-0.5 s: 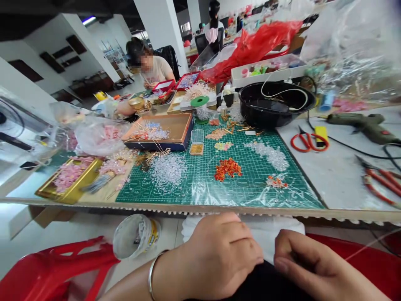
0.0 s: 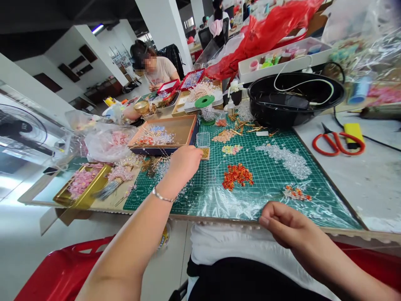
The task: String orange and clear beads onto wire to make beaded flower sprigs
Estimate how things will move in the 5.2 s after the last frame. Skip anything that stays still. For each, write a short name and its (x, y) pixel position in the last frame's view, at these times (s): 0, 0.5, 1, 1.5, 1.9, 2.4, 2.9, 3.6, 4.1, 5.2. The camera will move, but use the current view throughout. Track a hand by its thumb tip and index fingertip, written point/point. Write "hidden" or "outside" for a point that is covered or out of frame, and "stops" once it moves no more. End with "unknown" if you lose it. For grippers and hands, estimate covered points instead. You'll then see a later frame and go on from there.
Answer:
thin gold wire: (253, 223) (254, 218) (268, 222) (305, 299) outside outside outside outside outside outside
left hand: (199, 156)/(203, 158) (209, 154)/(206, 151) (205, 148)/(207, 154) (295, 285)/(292, 277) outside outside outside outside (314, 298)/outside (296, 247)/(297, 263)
right hand: (259, 215)/(269, 230) (258, 209)/(269, 226) (273, 217)/(284, 234) outside outside outside outside outside outside outside

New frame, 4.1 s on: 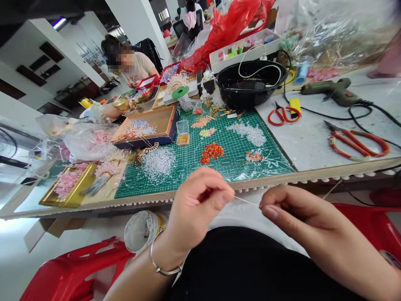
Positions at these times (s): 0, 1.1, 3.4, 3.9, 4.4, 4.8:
large red-handled snips: (352, 140) (352, 140) (371, 226) (347, 213) (325, 133) (325, 133)
thin gold wire: (247, 201) (226, 219) (283, 178) (277, 190) (261, 167) (262, 172)
left hand: (230, 191)/(232, 197) (237, 179)/(236, 188) (279, 181)/(274, 193) (284, 194)/(275, 204) (256, 160)/(261, 168) (259, 165)/(263, 172)
right hand: (260, 205)/(265, 219) (223, 270)/(212, 269) (356, 222)/(301, 205) (313, 215)/(305, 204) (301, 148)/(293, 145) (254, 169)/(243, 167)

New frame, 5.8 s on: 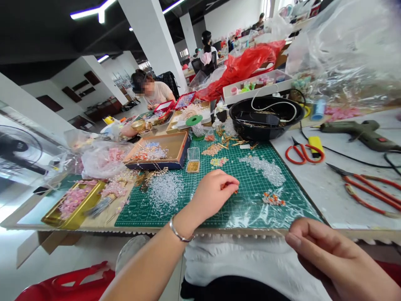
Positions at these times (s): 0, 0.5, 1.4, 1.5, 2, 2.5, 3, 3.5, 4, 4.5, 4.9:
thin gold wire: (279, 232) (287, 267) (287, 277) (289, 278) (295, 283) (295, 287) (292, 285) (291, 282) (288, 274) (298, 238) (302, 234)
orange bead: (237, 191) (275, 250) (279, 267) (280, 268) (284, 271) (285, 272) (284, 273) (282, 270) (286, 271) hidden hidden
left hand: (239, 188)/(240, 190) (278, 251)/(279, 255) (284, 265)/(282, 265) (285, 265)/(284, 266) (287, 269)/(288, 272) (287, 270)/(286, 270) (290, 273)/(287, 273) (286, 267)/(287, 273) (283, 267)/(293, 268) (286, 210)/(289, 215) (257, 169)/(259, 176)
right hand: (285, 234)/(298, 257) (297, 274)/(305, 297) (297, 285)/outside (299, 287)/outside (303, 288)/outside (310, 293)/outside (310, 295)/outside (307, 288)/outside (286, 272)/(282, 274) (303, 239)/(317, 265) (303, 228)/(323, 258)

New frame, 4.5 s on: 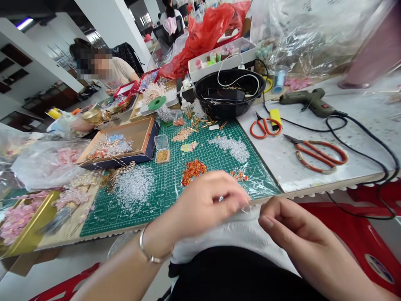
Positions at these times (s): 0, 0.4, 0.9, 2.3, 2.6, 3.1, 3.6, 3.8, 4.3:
thin gold wire: (252, 215) (255, 211) (262, 215) (249, 264) (251, 262) (245, 248) (249, 234) (248, 225) (259, 218)
clear bead: hidden hidden (235, 194) (237, 262) (239, 261) (245, 248) hidden hidden hidden
left hand: (241, 191)/(245, 194) (224, 151)/(226, 157) (240, 185)/(237, 185) (242, 263)/(236, 252) (244, 266)/(238, 254) (245, 250)/(244, 252) (219, 147)/(221, 151) (222, 147)/(221, 151) (229, 154)/(228, 159)
right hand: (255, 216)/(266, 236) (254, 206)/(272, 228) (267, 211)/(283, 236) (251, 255)/(280, 288) (253, 255)/(282, 287) (243, 247)/(244, 260) (252, 235)/(257, 244) (248, 224)/(265, 238) (263, 216)/(280, 238)

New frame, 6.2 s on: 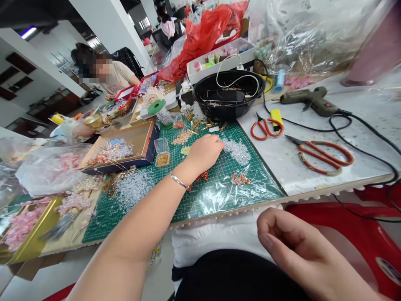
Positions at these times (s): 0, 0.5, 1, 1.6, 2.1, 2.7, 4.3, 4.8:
thin gold wire: (253, 233) (258, 224) (256, 265) (253, 273) (254, 276) (255, 279) hidden hidden
clear bead: hidden (231, 176) (240, 255) (238, 265) (240, 267) (240, 269) hidden hidden
left hand: (219, 148)/(222, 153) (230, 164)/(227, 168) (245, 252)/(239, 248) (241, 266)/(233, 246) (242, 267)/(238, 251) (242, 268)/(237, 251) (199, 288)/(187, 296) outside/(232, 279)
right hand: (253, 232)/(265, 249) (262, 221)/(275, 244) (258, 262)/(281, 295) (255, 272)/outside (256, 273)/outside (255, 276)/outside unknown

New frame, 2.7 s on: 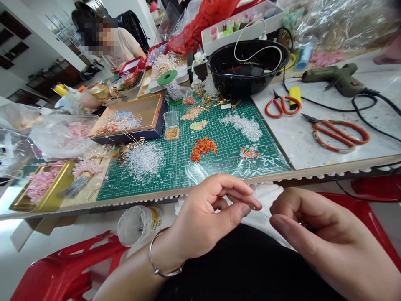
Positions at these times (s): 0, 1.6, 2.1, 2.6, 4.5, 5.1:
thin gold wire: (265, 216) hidden hidden (255, 211) (254, 196) (241, 191)
orange bead: hidden hidden hidden hidden (218, 177) (237, 178)
left hand: (254, 207)/(249, 196) (212, 223)/(201, 229) (251, 230)/(242, 218) (259, 225)/(246, 227) (219, 188)/(214, 194) (239, 195)/(238, 202)

